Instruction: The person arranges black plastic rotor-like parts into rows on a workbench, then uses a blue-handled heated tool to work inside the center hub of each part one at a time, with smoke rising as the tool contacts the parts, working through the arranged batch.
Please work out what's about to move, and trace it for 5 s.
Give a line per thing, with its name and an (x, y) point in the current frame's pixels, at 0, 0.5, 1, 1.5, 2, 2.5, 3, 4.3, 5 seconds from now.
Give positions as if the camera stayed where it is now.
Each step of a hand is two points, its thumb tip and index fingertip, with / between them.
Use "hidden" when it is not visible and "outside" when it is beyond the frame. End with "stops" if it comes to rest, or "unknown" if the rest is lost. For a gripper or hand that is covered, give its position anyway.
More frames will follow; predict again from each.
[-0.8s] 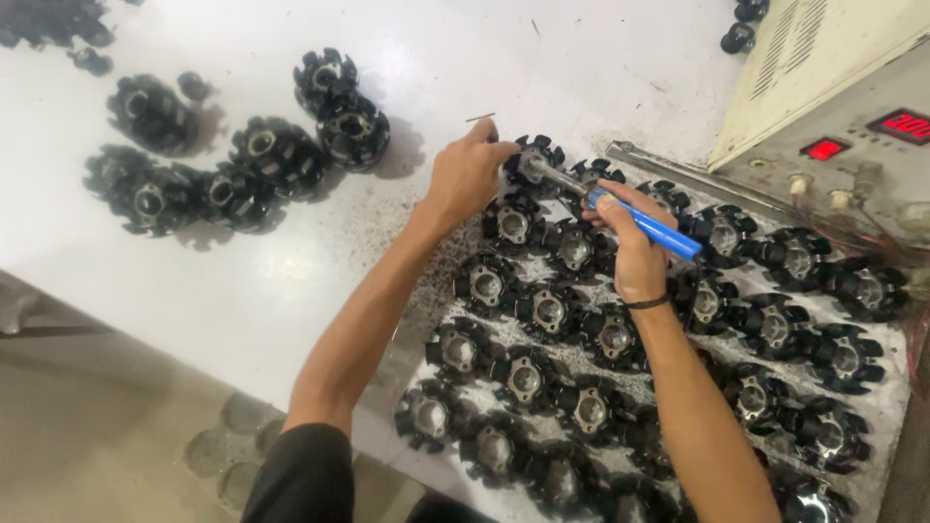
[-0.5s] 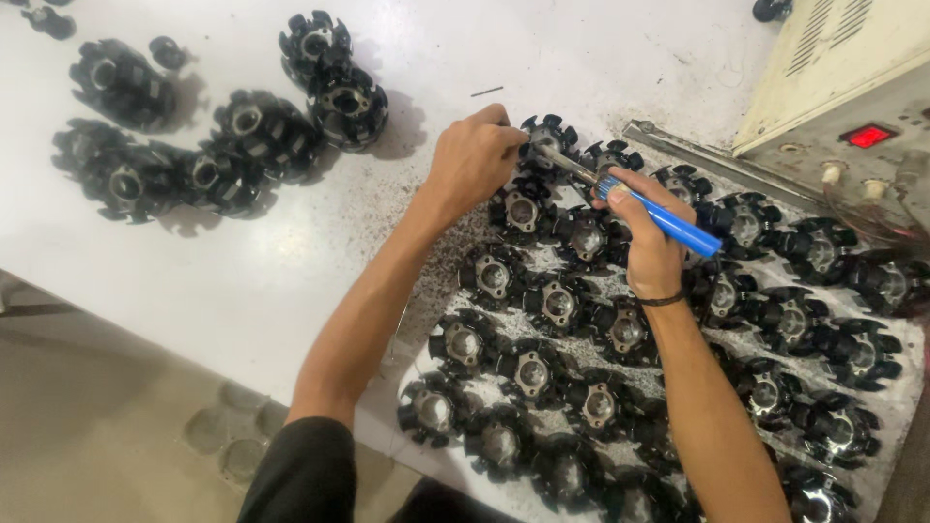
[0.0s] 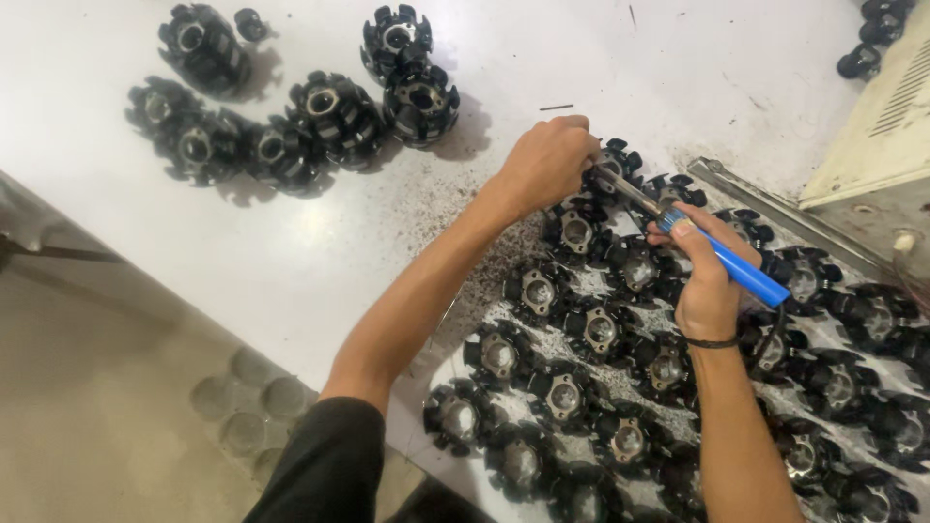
blue-handled soldering iron: (683, 228) (686, 227) (688, 226) (695, 229) (749, 246) outside outside outside outside
small thin metal pin: hidden hidden hidden hidden (598, 140) (621, 456) outside outside outside
left hand: (580, 162)/(590, 165) (582, 163)/(585, 167) (576, 164)/(583, 167) (592, 147)/(588, 149) (584, 152)/(589, 155) outside outside outside outside
right hand: (683, 225)/(676, 205) (690, 228)/(685, 206) (686, 227)/(680, 204) (698, 228)/(693, 206) (732, 240)/(735, 208) outside outside outside outside

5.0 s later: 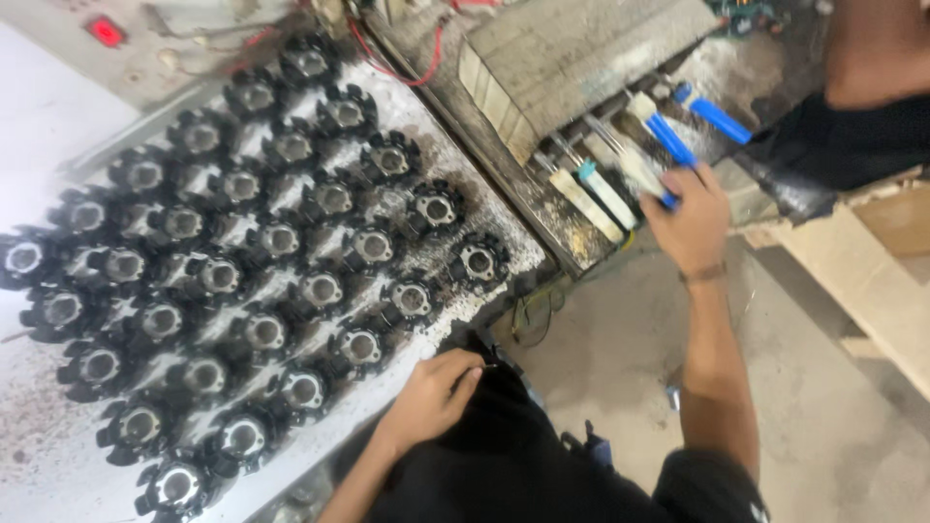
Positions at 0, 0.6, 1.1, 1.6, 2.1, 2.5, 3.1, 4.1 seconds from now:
soldering iron with cream-wrapped blue handle: (638, 169) (397, 319) (355, 356) (367, 395) (309, 375) (281, 360) stops
small thin metal pin: (487, 366) (402, 411) (287, 473) hidden hidden hidden hidden hidden
left hand: (477, 371)/(480, 364) (434, 328)/(440, 320) (283, 490)/(268, 478) (238, 482)/(210, 455) (186, 467)/(157, 450) (214, 408)/(207, 393) (220, 398)/(216, 391) (224, 397)/(219, 384)
right hand: (643, 192)/(662, 182) (480, 327)/(486, 319) (422, 334)/(392, 310) (425, 374)/(406, 353) (380, 345)/(360, 327) (346, 333)/(337, 315) stops

